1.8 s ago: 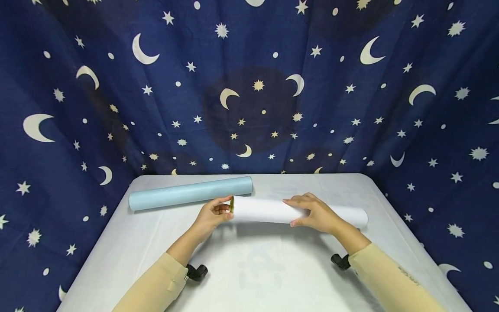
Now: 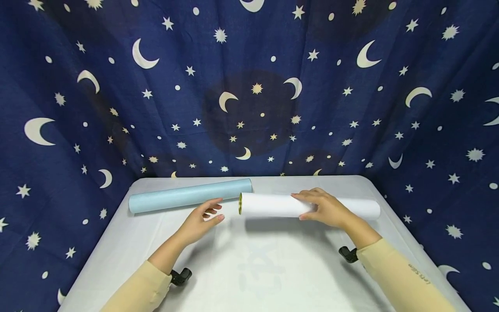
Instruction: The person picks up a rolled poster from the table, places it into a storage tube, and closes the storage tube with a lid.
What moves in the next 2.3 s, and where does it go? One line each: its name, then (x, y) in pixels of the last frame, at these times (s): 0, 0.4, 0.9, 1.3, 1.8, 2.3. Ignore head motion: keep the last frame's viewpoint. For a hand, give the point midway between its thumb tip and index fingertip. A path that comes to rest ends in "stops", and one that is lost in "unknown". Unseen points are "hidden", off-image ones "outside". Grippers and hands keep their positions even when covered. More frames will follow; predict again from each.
white storage tube with gold lid: (310, 207) (316, 205) (323, 203) (324, 200) (321, 196) (319, 192)
left hand: (231, 208) (219, 210) (202, 213) (194, 213) (188, 213) (184, 215)
right hand: (305, 208) (308, 205) (313, 203) (315, 199) (313, 195) (311, 190)

